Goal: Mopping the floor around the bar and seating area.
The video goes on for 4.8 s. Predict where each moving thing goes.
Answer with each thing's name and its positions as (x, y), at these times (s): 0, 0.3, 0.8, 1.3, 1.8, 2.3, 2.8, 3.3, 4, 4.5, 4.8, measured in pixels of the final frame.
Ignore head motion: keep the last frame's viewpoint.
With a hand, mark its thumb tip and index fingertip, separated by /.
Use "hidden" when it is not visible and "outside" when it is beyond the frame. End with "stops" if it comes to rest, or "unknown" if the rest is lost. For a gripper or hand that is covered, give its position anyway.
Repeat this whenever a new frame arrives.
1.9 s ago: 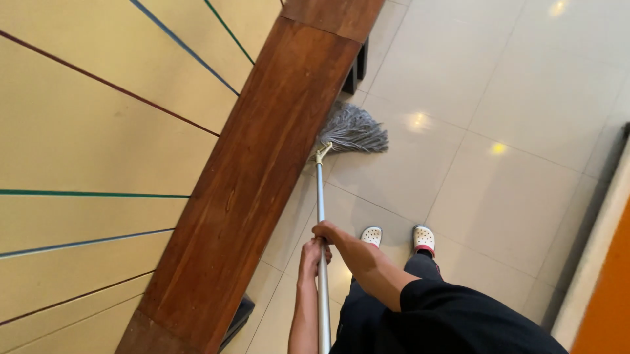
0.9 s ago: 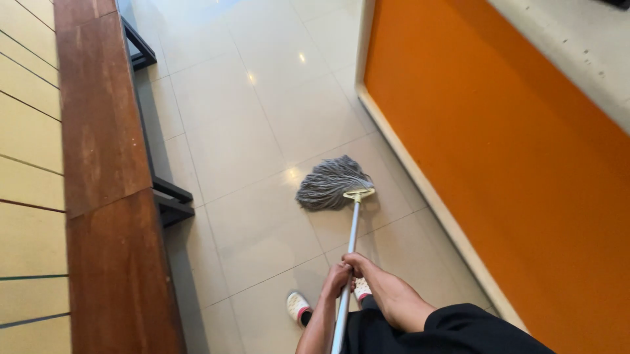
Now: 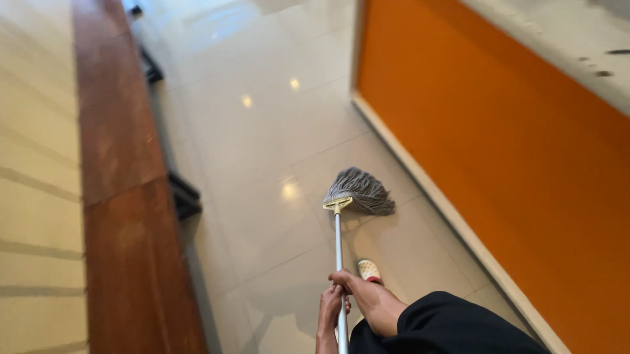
grey string mop with silver handle: (338, 221) (275, 267) (206, 341) (276, 255) (383, 201) (336, 232) (227, 337) (242, 328) (417, 251) (394, 268) (318, 302)
left hand: (340, 281)/(345, 289) (296, 332)/(306, 337) outside (299, 311)/(307, 321) (386, 248)/(389, 252) (343, 291)/(348, 296) outside outside (419, 311)/(423, 320) (403, 337)/(408, 343) outside
right hand: (326, 270)/(326, 277) (293, 325)/(295, 329) outside (290, 318)/(294, 321) (370, 247)/(372, 252) (335, 285)/(336, 289) outside outside (401, 304)/(401, 311) (388, 330)/(387, 333) outside

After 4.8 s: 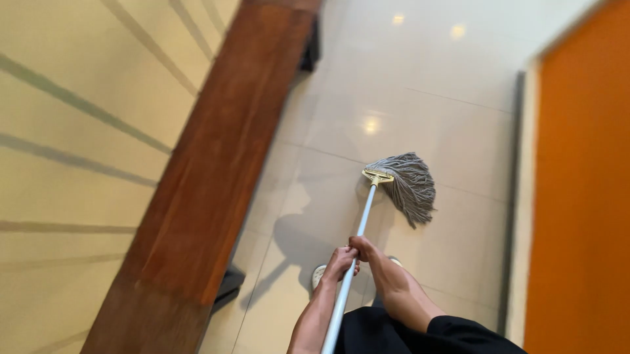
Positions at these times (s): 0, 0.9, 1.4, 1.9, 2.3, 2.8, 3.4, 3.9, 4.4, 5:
grey string mop with silver handle: (371, 194) (315, 194) (444, 217) (459, 241) (389, 200) (269, 235) (276, 193) (344, 96) (447, 157) (430, 210)
left hand: (358, 247)/(360, 254) (312, 255)/(314, 249) (418, 262)/(421, 257) (430, 281)/(431, 280) (385, 260)/(384, 256) (305, 299)/(302, 294) (311, 230)/(310, 229) (354, 135)/(351, 136) (414, 187)/(418, 187) (396, 247)/(399, 249)
right hand: (347, 243)/(346, 245) (304, 232)/(310, 238) (407, 240)/(412, 248) (420, 263)/(422, 267) (374, 241)/(375, 244) (289, 285)/(292, 289) (292, 232)/(298, 236) (338, 141)/(340, 144) (412, 186)/(413, 188) (392, 199)/(391, 203)

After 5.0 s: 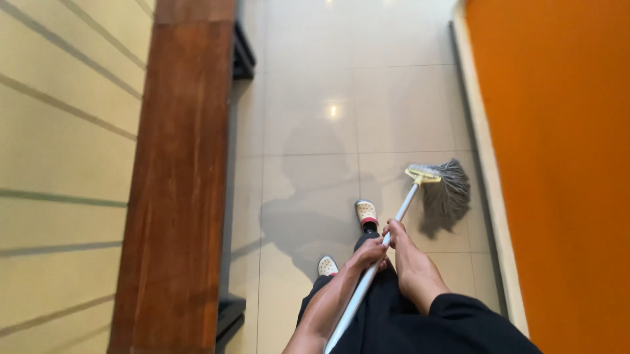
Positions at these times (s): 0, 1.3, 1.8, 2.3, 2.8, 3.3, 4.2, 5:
grey string mop with silver handle: (412, 192) (354, 198) (471, 245) (445, 233) (313, 236) (258, 275) (463, 273) (356, 265)
left hand: (388, 241)/(392, 243) (353, 268)/(353, 257) (447, 296)/(449, 289) (427, 300)/(424, 279) (325, 318)/(322, 304) outside/(275, 348) (438, 324)/(440, 326) outside/(354, 338)
right hand: (372, 190)/(371, 195) (338, 244)/(338, 250) (434, 265)/(429, 272) (413, 265)/(409, 268) (318, 280)/(319, 285) (267, 322)/(269, 325) (430, 304)/(429, 309) (344, 314)/(344, 316)

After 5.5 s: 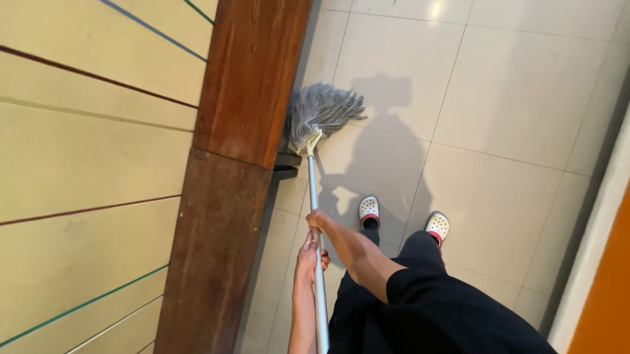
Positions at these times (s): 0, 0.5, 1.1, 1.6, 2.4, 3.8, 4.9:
grey string mop with silver handle: (311, 165) (417, 153) (554, 230) (473, 176) (323, 176) (493, 263) (353, 206)
left hand: (314, 239)/(309, 231) (393, 221)/(396, 211) (499, 269)/(500, 268) (430, 245)/(432, 231) (313, 251)/(314, 240) (439, 314)/(445, 306) (338, 288)/(335, 270)
right hand: (310, 217)/(308, 220) (374, 195)/(371, 197) (479, 236)/(473, 239) (424, 209)/(420, 212) (317, 220)/(317, 223) (439, 268)/(436, 275) (333, 245)/(333, 248)

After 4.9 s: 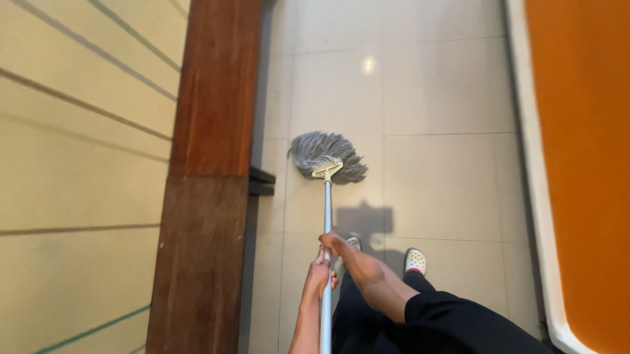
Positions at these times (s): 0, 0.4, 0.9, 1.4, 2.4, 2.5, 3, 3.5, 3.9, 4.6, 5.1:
grey string mop with silver handle: (328, 189) (436, 180) (516, 245) (452, 203) (322, 194) (339, 191) (463, 214) (532, 261) (483, 229) (339, 199) (373, 202)
left hand: (327, 257)/(322, 244) (410, 242)/(407, 225) (485, 276)/(480, 284) (421, 257)/(427, 252) (323, 264)/(320, 247) (335, 257)/(335, 241) (434, 260)/(439, 255) (484, 286)/(478, 292) (437, 278)/(438, 265) (331, 267)/(330, 258) (369, 275)/(358, 258)
right hand: (318, 239)/(319, 241) (404, 218)/(403, 224) (466, 255)/(467, 260) (416, 239)/(415, 240) (319, 239)/(320, 244) (330, 236)/(331, 240) (420, 234)/(418, 237) (465, 259)/(461, 263) (424, 245)/(421, 251) (330, 250)/(333, 252) (352, 249)/(351, 251)

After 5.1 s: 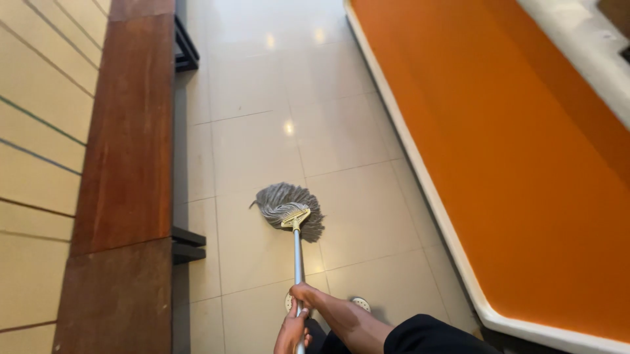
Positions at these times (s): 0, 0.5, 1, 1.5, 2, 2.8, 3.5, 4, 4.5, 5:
grey string mop with silver handle: (297, 237) (377, 229) (412, 240) (324, 251) (213, 280) (310, 235) (435, 257) (368, 259) (248, 351) outside
left hand: (306, 309)/(292, 296) (376, 297)/(363, 279) (399, 302)/(399, 290) (328, 326)/(321, 308) outside/(221, 352) (305, 306)/(296, 289) (422, 317)/(417, 318) (371, 348)/(363, 326) outside outside
right hand: (289, 292)/(289, 296) (350, 275)/(349, 277) (384, 278)/(382, 280) (320, 302)/(325, 304) (240, 340)/(244, 342) (296, 286)/(299, 290) (405, 293)/(409, 301) (353, 312)/(353, 319) outside outside

